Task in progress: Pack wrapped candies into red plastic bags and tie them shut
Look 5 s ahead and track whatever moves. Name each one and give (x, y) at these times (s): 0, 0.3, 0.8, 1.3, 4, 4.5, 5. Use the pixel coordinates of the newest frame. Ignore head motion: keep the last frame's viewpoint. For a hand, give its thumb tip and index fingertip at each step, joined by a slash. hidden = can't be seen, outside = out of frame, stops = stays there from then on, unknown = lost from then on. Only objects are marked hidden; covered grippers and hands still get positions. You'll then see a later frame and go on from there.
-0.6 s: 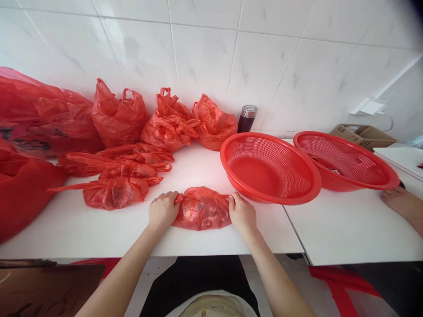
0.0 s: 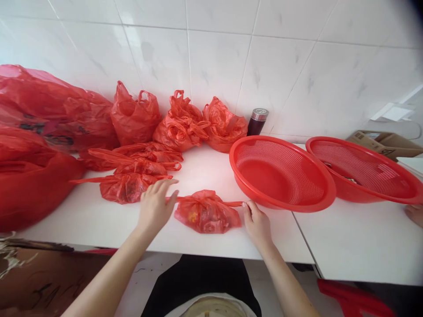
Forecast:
tied red plastic bag of candies: (206, 213) (216, 218) (121, 217) (115, 210) hidden hidden hidden
red plastic carrier bag: hidden hidden hidden hidden (209, 201) (240, 207) (256, 211)
red plastic colander basket: (282, 173) (282, 173) (282, 173) (282, 173) (282, 173) (282, 173) (306, 169)
red plastic colander basket: (364, 171) (364, 171) (364, 171) (364, 171) (364, 171) (364, 171) outside
handful of red wrapped candies: hidden hidden hidden hidden (393, 152) (366, 153) (345, 154)
left hand: (179, 193)/(180, 188) (211, 208)/(216, 201) (122, 197)/(130, 193) (127, 223)/(119, 205) unknown
right hand: (245, 205)/(244, 212) (251, 206)/(252, 216) (243, 209)/(247, 217) (240, 211)/(245, 218) (284, 209)/(272, 209) (351, 190)/(368, 181) outside

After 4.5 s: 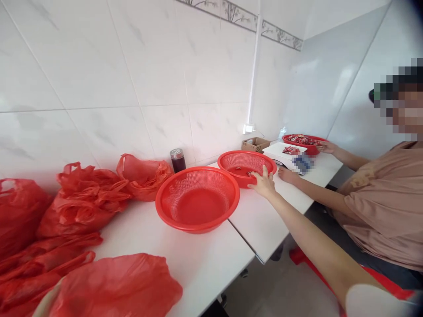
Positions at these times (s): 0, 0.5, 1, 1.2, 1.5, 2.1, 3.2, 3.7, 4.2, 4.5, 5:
red plastic carrier bag: (164, 263) (193, 249) (220, 249) (170, 292) outside outside (156, 308) (168, 291) (179, 275) (182, 277) (167, 277)
red plastic colander basket: (198, 199) (211, 189) (248, 169) (240, 176) stops
red plastic colander basket: (247, 168) (254, 156) (175, 197) (175, 220) (187, 205) (180, 202) stops
handful of red wrapped candies: (208, 178) (202, 181) (195, 185) (188, 209) (198, 198) (197, 201) (197, 201) (203, 196) (190, 189) (160, 261) (156, 277)
red wrapped candy: hidden hidden (214, 207) (206, 228) (212, 212) (213, 211) (213, 211) (213, 211) (213, 211) (213, 211) (204, 208)
right hand: (249, 184)/(253, 174) (265, 166)/(273, 162) (235, 206)/(241, 199) (211, 235)/(213, 228) (210, 230)/(207, 227) (181, 269)/(164, 276) (204, 258)/(187, 248) (210, 206)/(192, 189) (194, 199)/(187, 195) (169, 271)/(150, 267) (168, 228)/(168, 222)

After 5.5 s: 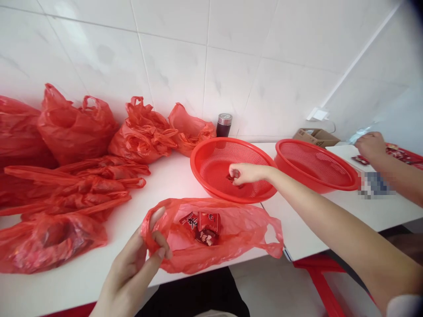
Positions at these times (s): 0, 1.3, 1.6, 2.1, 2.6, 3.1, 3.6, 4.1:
red plastic carrier bag: (211, 233) (199, 295) (164, 313) (186, 273) (207, 252) (195, 250) (188, 239) (195, 230)
left hand: (163, 246)/(160, 208) (108, 230)/(119, 144) (213, 223)/(214, 201) (198, 179)/(197, 204) (179, 216)/(199, 214) (125, 249)/(118, 278) (171, 218)/(176, 222) (170, 215)/(169, 220)
right hand: (235, 187)/(232, 181) (291, 152)/(277, 131) (172, 194)/(156, 192) (218, 213)/(216, 209) (201, 200)/(190, 205) (248, 210)/(248, 222) (201, 226)/(202, 228) (212, 215)/(217, 219)

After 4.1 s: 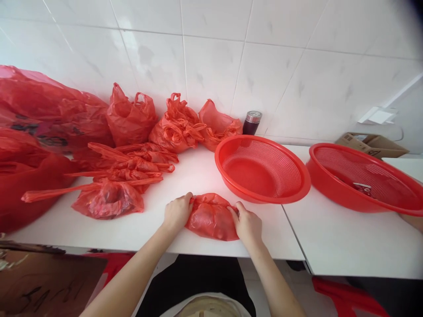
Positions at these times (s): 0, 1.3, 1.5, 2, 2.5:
red plastic carrier bag: (213, 217) (225, 225) (224, 224) (228, 224) (228, 225)
left hand: (192, 200)/(191, 204) (217, 228)/(221, 208) (222, 226)/(219, 211) (222, 224)/(217, 215) (224, 223)/(219, 216)
right hand: (230, 208)/(234, 212) (234, 220)/(237, 215) (242, 220)/(241, 220) stops

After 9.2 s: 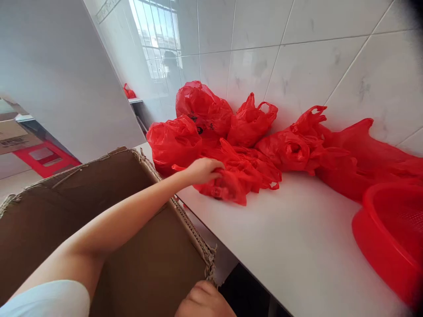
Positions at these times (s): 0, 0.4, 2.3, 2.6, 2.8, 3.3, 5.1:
tied red plastic bag of candies: (221, 186) (105, 194) hidden hidden hidden hidden hidden
tied red plastic bag of candies: (243, 174) (243, 174) (241, 175) (234, 179) (229, 181) (211, 153) (146, 203)
large open cardboard box: hidden (91, 268) hidden hidden hidden (107, 238) hidden
left hand: (220, 174)/(222, 172) (112, 175)/(120, 173) (235, 171)/(238, 168) (230, 172)/(226, 170) (225, 166)/(223, 166) (193, 140)/(197, 142) (165, 220)/(163, 215)

